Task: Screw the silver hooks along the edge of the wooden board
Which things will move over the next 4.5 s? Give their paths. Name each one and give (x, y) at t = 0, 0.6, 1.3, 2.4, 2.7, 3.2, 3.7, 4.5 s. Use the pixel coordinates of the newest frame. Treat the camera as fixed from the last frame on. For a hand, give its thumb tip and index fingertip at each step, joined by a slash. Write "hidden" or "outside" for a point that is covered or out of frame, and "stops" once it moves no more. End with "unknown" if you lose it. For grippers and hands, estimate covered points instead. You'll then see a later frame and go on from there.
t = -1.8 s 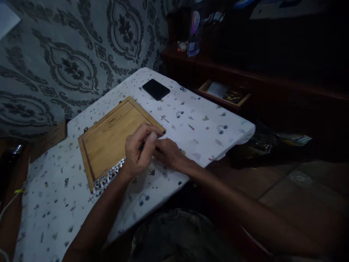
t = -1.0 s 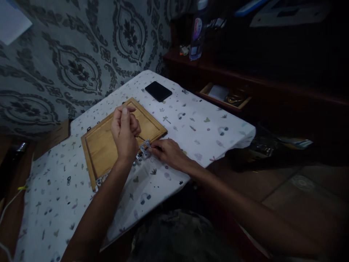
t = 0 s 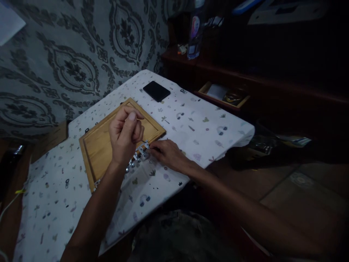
thin screwdriver: (142, 140) (141, 141) (140, 141) hidden hidden hidden (131, 139) (136, 140)
strip of silver hooks: (131, 162) (132, 162) (129, 163) (130, 163) (128, 161) (137, 158) (129, 163) (133, 162)
left hand: (139, 111)/(139, 121) (138, 113)/(139, 123) (131, 118)/(131, 127) (146, 110)/(147, 121) (147, 113)/(147, 120) (138, 107)/(146, 119) (112, 107)/(121, 120) (120, 109)/(128, 120)

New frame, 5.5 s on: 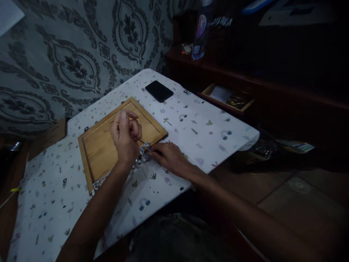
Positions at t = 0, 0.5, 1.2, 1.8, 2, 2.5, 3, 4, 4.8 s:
left hand: (128, 107)/(136, 120) (144, 113)/(145, 127) (131, 105)/(136, 122) (135, 111)/(138, 126) (144, 114)/(147, 125) (143, 111)/(142, 119) (150, 108)/(150, 119) (126, 106)/(131, 117) (135, 116)/(135, 118)

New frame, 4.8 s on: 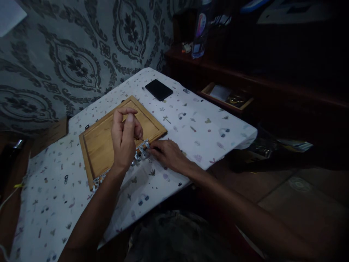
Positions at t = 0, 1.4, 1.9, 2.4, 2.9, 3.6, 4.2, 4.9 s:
strip of silver hooks: (135, 159) (138, 157) (131, 160) (134, 159) (135, 159) (141, 152) (133, 163) (134, 160)
left hand: (134, 112)/(135, 115) (130, 105)/(132, 115) (137, 106)/(136, 115) (140, 112)/(138, 119) (141, 113)/(139, 120) (137, 110)/(139, 116) (156, 123)/(156, 121) (132, 119)/(127, 117)

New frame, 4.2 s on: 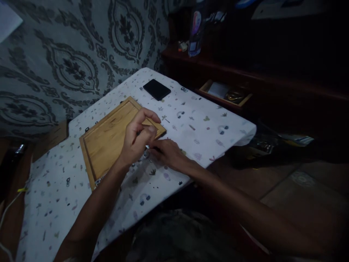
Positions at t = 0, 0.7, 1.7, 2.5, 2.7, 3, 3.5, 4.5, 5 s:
strip of silver hooks: (133, 164) (134, 161) (130, 161) (133, 161) (132, 161) (142, 152) (129, 159) stops
left hand: (153, 123)/(153, 121) (129, 120)/(125, 118) (130, 103)/(134, 115) (131, 113)/(133, 119) (135, 111)/(135, 117) (135, 107)/(137, 116) (140, 111)/(138, 116) (144, 112)/(144, 118) (123, 108)/(124, 114)

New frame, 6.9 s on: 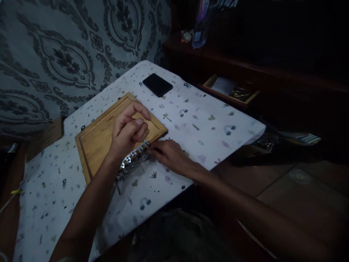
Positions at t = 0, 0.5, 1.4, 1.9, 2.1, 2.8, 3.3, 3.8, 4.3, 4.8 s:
strip of silver hooks: (128, 160) (128, 162) (128, 161) (129, 162) (129, 162) (139, 156) (131, 162) (137, 159) (133, 162) (131, 163)
left hand: (147, 117)/(145, 119) (132, 111)/(128, 119) (137, 123)/(136, 122) (142, 124)/(141, 125) (146, 127)/(150, 120) (128, 103)/(134, 117) (140, 103)/(141, 113) (140, 101)/(141, 114) (149, 106)/(147, 114) (131, 103)/(130, 112)

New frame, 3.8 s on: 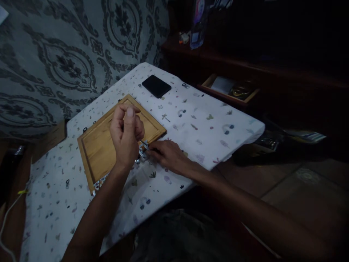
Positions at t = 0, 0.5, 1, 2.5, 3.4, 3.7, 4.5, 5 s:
strip of silver hooks: (137, 159) (133, 162) (131, 163) (129, 163) (131, 162) (134, 161) (129, 163) (135, 160)
left hand: (136, 104)/(138, 116) (144, 108)/(143, 115) (127, 105)/(127, 114) (130, 111)/(130, 113) (126, 111)/(126, 119) (130, 115)/(127, 121) (145, 126)/(145, 123) (130, 111)/(128, 116)

